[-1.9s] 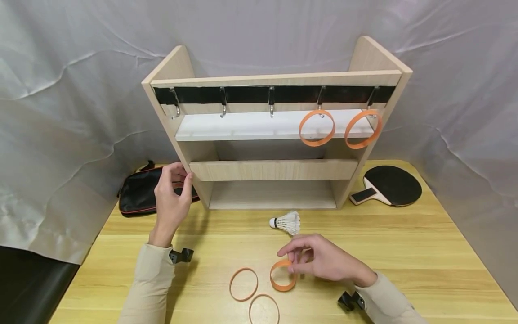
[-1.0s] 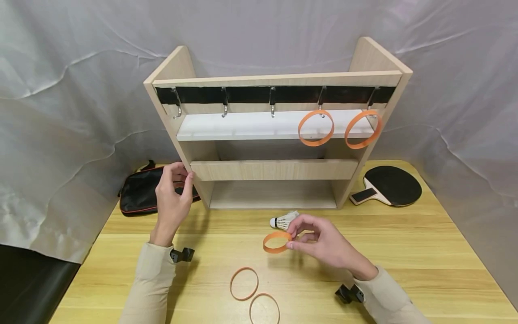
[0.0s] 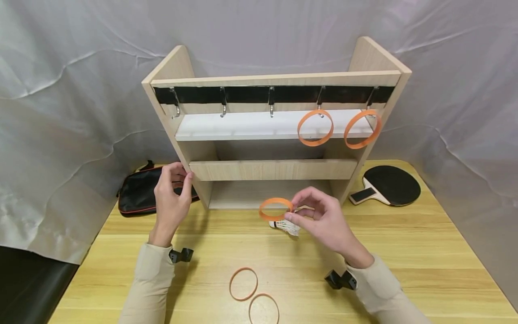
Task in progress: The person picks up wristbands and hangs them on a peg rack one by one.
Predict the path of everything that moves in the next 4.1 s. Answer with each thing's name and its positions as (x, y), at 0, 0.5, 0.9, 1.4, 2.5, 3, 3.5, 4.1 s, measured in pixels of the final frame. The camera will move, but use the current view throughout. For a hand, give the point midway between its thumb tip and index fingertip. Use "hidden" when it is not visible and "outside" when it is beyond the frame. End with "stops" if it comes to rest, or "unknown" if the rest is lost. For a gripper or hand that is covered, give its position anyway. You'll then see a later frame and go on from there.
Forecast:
orange wristband: (276, 209) (276, 198) (275, 185) (279, 171) (276, 131) (280, 125) (281, 128) (277, 131)
right hand: (292, 212) (293, 202) (293, 188) (297, 176) (292, 138) (295, 134) (294, 138) (292, 147)

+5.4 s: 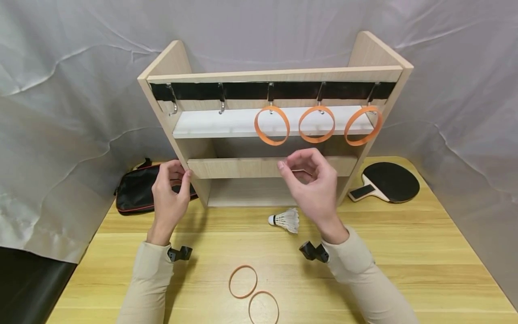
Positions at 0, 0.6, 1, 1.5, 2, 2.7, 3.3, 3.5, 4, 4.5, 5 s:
right hand: (286, 164) (275, 177) (270, 184) (262, 193) (258, 201) (249, 216) (243, 231) (242, 235) (240, 246) (240, 261) (243, 266)

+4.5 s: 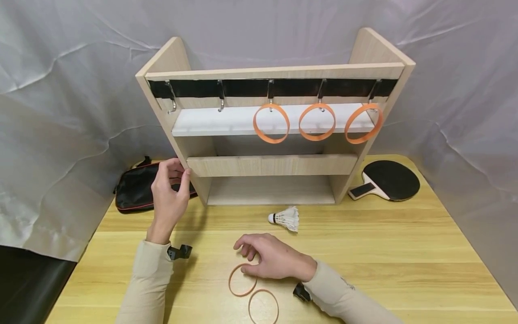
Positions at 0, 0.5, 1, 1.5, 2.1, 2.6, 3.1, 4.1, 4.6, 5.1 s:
orange wristband: (243, 280) (243, 280) (243, 283) (242, 278) (240, 277) (233, 260) (232, 251) (222, 225) (215, 211) (208, 195)
right hand: (240, 259) (243, 264) (245, 264) (243, 263) (243, 263) (243, 254) (243, 246) (234, 226) (229, 212) (224, 198)

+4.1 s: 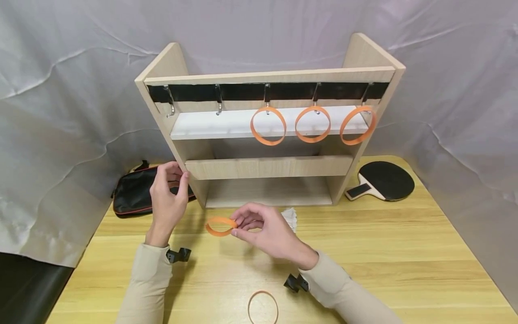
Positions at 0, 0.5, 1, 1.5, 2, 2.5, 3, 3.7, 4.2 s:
orange wristband: (221, 226) (214, 212) (208, 197) (207, 183) (214, 161) (217, 144) (225, 127) (231, 122) (231, 125)
right hand: (233, 228) (227, 213) (222, 200) (224, 186) (232, 167) (236, 151) (245, 136) (246, 129) (246, 136)

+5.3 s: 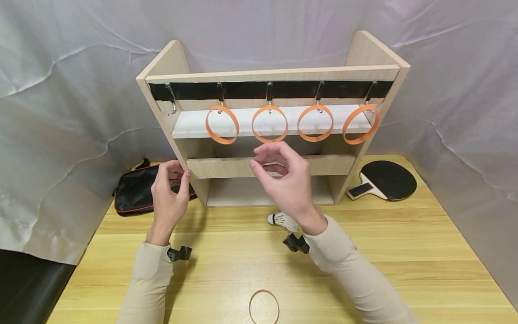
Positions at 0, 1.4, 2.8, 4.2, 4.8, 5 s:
right hand: (255, 159) (250, 194) (250, 222) (247, 250) (247, 257) (247, 260)

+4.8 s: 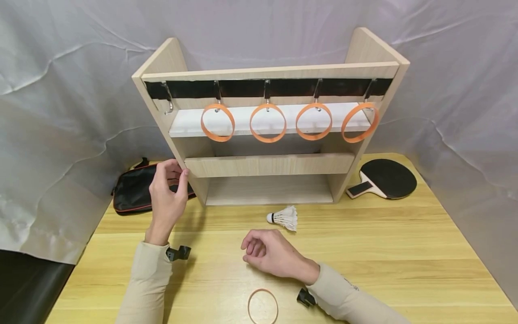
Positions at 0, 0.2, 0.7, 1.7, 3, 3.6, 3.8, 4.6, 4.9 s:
orange wristband: (263, 307) (263, 307) (263, 307) (263, 307) (263, 307) (261, 305) (260, 304) (251, 299) (246, 297)
right hand: (246, 256) (246, 259) (245, 271) (249, 286) (259, 290) (257, 288) (255, 289) (249, 285) (248, 284)

